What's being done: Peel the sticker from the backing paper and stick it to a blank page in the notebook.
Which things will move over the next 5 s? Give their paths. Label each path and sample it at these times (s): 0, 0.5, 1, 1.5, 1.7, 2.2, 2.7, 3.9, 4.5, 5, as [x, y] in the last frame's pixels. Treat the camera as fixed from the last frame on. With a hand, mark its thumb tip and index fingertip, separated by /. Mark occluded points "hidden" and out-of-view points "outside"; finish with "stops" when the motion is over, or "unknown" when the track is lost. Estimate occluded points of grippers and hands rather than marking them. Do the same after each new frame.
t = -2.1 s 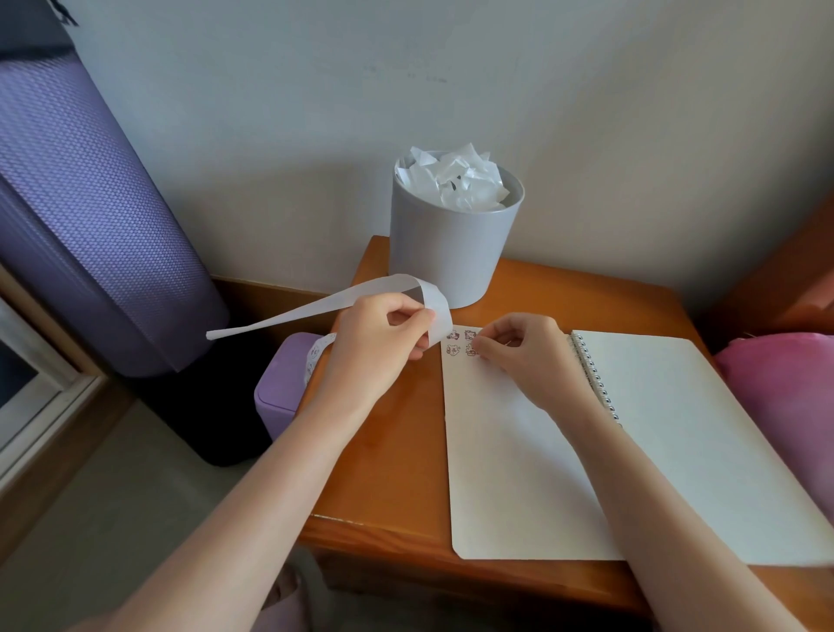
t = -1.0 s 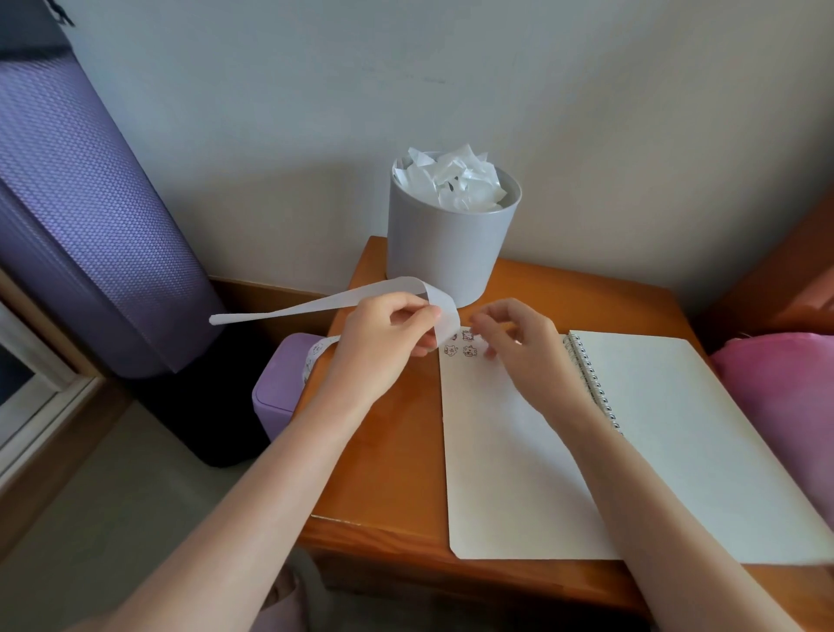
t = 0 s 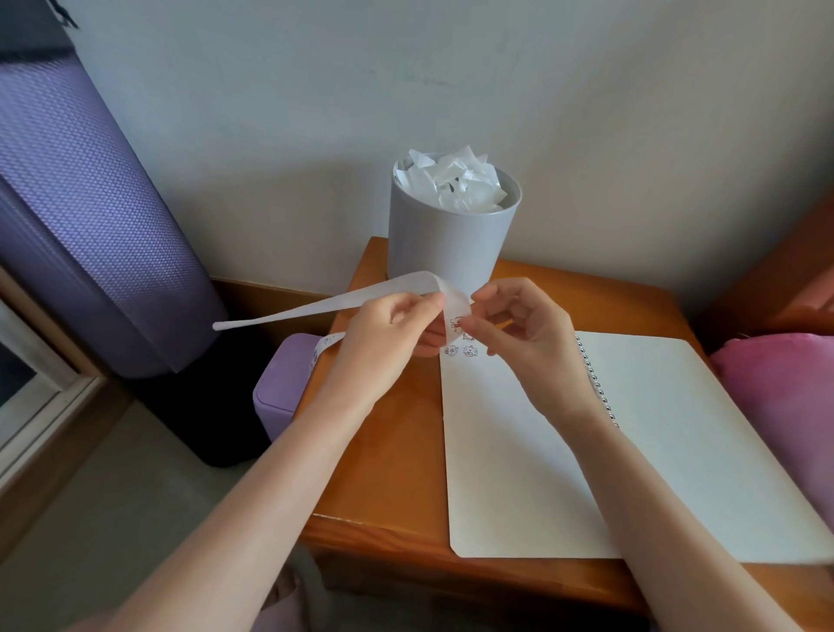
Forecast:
small round red cartoon sticker: [457, 324] [456, 326] [455, 334] [457, 333] [464, 327] [489, 340] [489, 350] stops
left hand: [440, 289]/[450, 307] [449, 306]/[456, 308] [450, 312]/[452, 313] [444, 311]/[448, 310] [438, 307]/[440, 306] [433, 307]/[437, 309] [432, 306]/[436, 308] [433, 307]/[439, 310] [440, 307]/[447, 307] [444, 296]/[449, 294]
right hand: [460, 323]/[472, 304] [462, 326]/[460, 316] [461, 330]/[459, 326] [460, 326]/[461, 323] [465, 323]/[463, 322] [494, 332]/[493, 335] [492, 340]/[489, 342] [491, 341]/[500, 328] [499, 336]/[493, 333] [462, 327]/[460, 316]

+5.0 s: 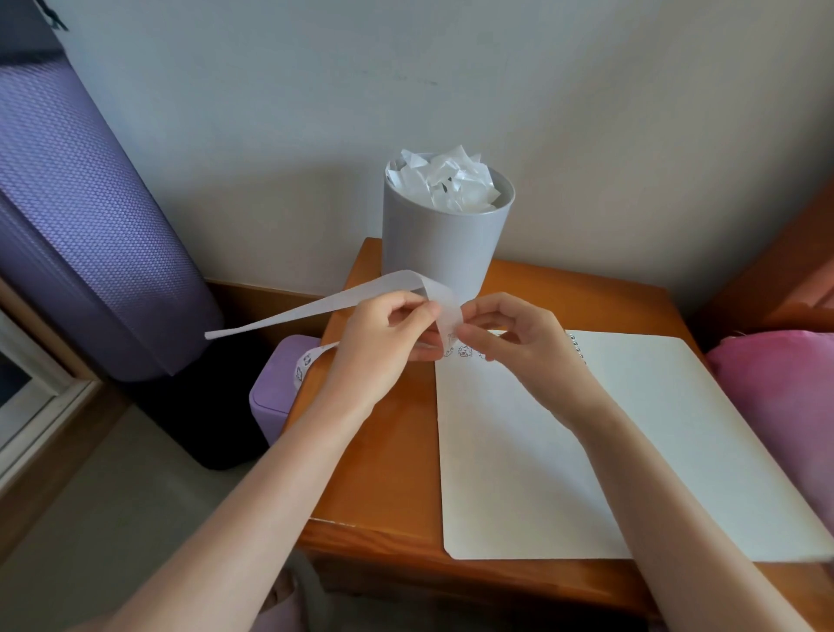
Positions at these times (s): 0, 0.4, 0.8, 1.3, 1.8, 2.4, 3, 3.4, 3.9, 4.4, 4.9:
small round pale cartoon sticker: hidden [455, 327] [455, 328] [454, 333] [454, 336] [453, 342] [451, 340] [489, 318] [506, 345] [505, 350] [503, 353]
left hand: [437, 297]/[442, 295] [442, 295]/[451, 308] [448, 310]/[453, 310] [449, 314]/[455, 312] [451, 314]/[456, 315] [450, 313]/[453, 320] [441, 311]/[442, 316] [435, 308]/[436, 311] stops
right hand: [456, 328]/[454, 317] [461, 326]/[464, 313] [461, 329]/[459, 318] [461, 333]/[459, 321] [460, 336]/[458, 324] [460, 339]/[457, 332] [455, 333]/[455, 332] [492, 313]/[496, 316] [510, 340]/[512, 343] [506, 345]/[508, 346] [505, 348]/[507, 347]

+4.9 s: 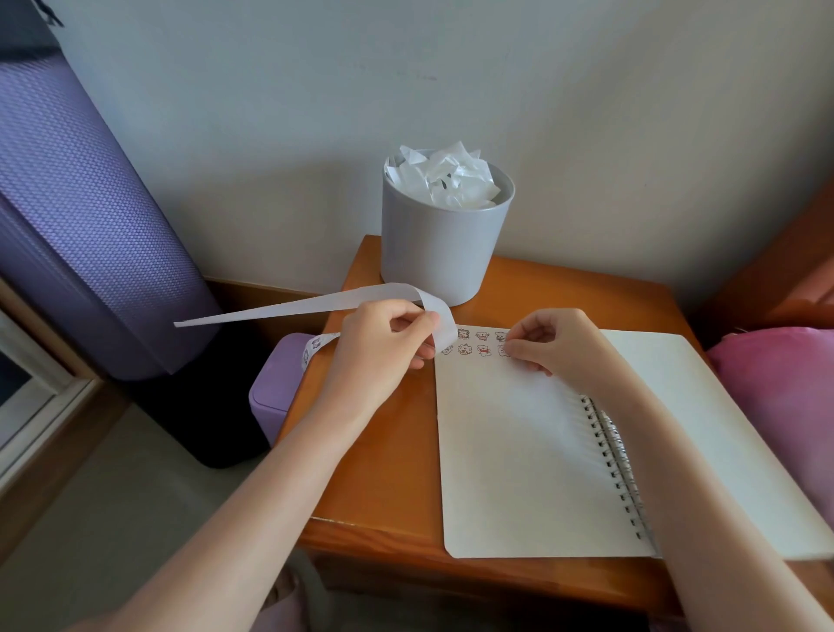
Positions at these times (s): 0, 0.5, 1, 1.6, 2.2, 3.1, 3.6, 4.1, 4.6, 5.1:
small round cartoon sticker: hidden hidden hidden hidden [458, 329] [456, 330] [455, 333] [459, 338] [494, 311] [524, 347]
left hand: [430, 304]/[433, 307] [432, 309]/[436, 312] [438, 305]/[442, 308] [438, 294]/[445, 303] [452, 300]/[457, 308] [447, 304]/[453, 309] [454, 305]/[458, 313] [456, 310]/[460, 314] [442, 303]/[448, 308] [443, 309]/[452, 320]
right hand: [505, 345]/[507, 345] [507, 341]/[509, 329] [511, 333]/[506, 332] [456, 339]/[459, 323] [467, 325]/[462, 316] [463, 331]/[461, 320] [462, 330]/[460, 319] [461, 329]/[465, 324] [492, 310]/[501, 311] [522, 340]/[526, 343]

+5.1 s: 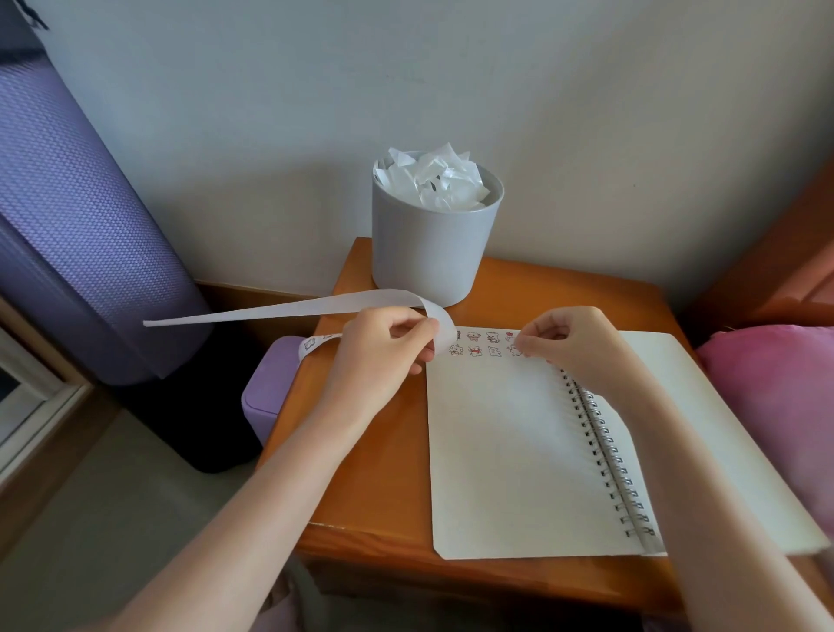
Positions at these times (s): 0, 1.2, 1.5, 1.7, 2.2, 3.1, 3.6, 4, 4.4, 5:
small round cartoon sticker: hidden hidden hidden hidden [453, 336] [454, 340] [488, 324] [534, 344] [533, 352] [532, 355]
left hand: [432, 311]/[442, 321] [430, 309]/[436, 314] [433, 301]/[442, 307] [434, 296]/[444, 305] [438, 288]/[449, 308] [451, 315]/[455, 316] [440, 316]/[445, 314] stops
right hand: [513, 340]/[516, 344] [520, 341]/[519, 336] [484, 320]/[482, 310] [454, 339]/[459, 316] [457, 331]/[459, 321] [457, 330]/[458, 328] [486, 321]/[493, 322] [534, 335]/[535, 339] [535, 339]/[534, 343] [532, 348]/[533, 345]

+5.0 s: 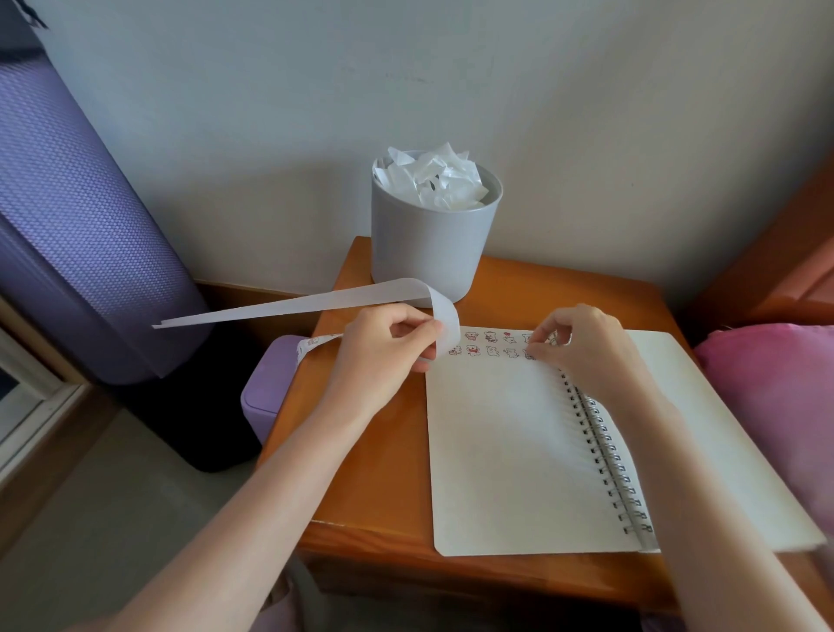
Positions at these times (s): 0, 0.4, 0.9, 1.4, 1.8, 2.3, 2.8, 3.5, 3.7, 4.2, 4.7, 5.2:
small round red cartoon sticker: hidden hidden hidden [449, 334] [448, 335] [447, 340] [442, 334] [441, 361] stops
left hand: [437, 314]/[442, 315] [438, 311]/[443, 312] [434, 301]/[437, 300] [445, 316]/[447, 317] [444, 311]/[446, 311] [446, 313]/[448, 313] [425, 304]/[427, 305] [416, 298]/[418, 300] [416, 298]/[418, 300] [416, 297]/[418, 299] stops
right hand: [530, 346]/[531, 344] [532, 331]/[536, 322] [450, 338]/[460, 314] [455, 330]/[454, 325] [455, 331]/[454, 323] [452, 336]/[454, 330] [446, 328]/[449, 327] [442, 352]/[443, 357] [440, 355]/[441, 358] [438, 358]/[443, 360] [435, 349]/[449, 344] [447, 330]/[438, 307]

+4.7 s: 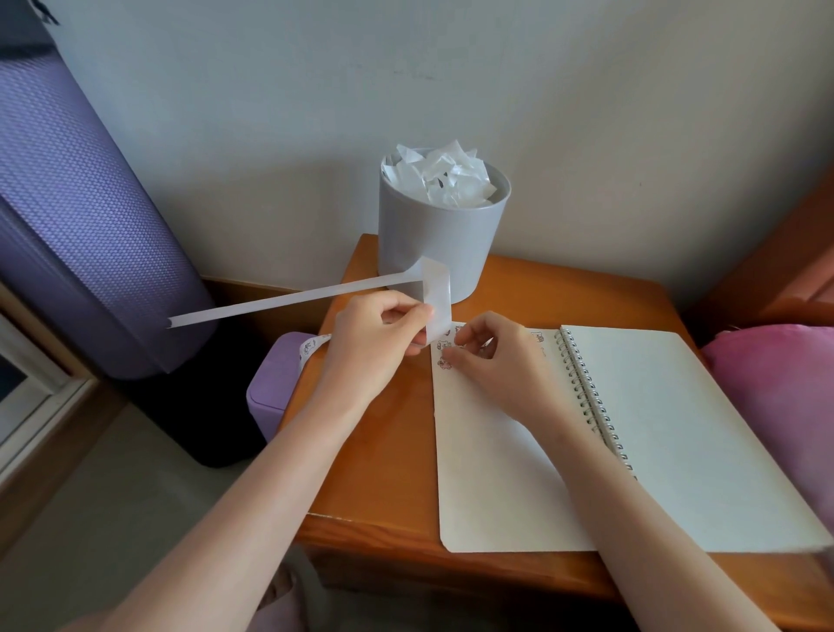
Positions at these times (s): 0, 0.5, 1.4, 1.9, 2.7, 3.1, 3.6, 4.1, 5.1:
small round cartoon sticker: hidden hidden [448, 325] [448, 333] [466, 361] stops
left hand: [426, 296]/[429, 299] [429, 292]/[432, 295] [439, 305]/[443, 308] [436, 306]/[438, 310] [426, 300]/[428, 304] [428, 302]/[429, 306] [430, 303]/[431, 308] [431, 302]/[435, 307] [446, 309]/[451, 308]
right hand: [442, 347]/[455, 342] [454, 328]/[446, 304] [454, 323]/[452, 314] [452, 325]/[453, 324] [466, 351]/[467, 355] [465, 352]/[466, 355] [466, 354]/[465, 357] [480, 337]/[472, 336] [462, 323]/[457, 317]

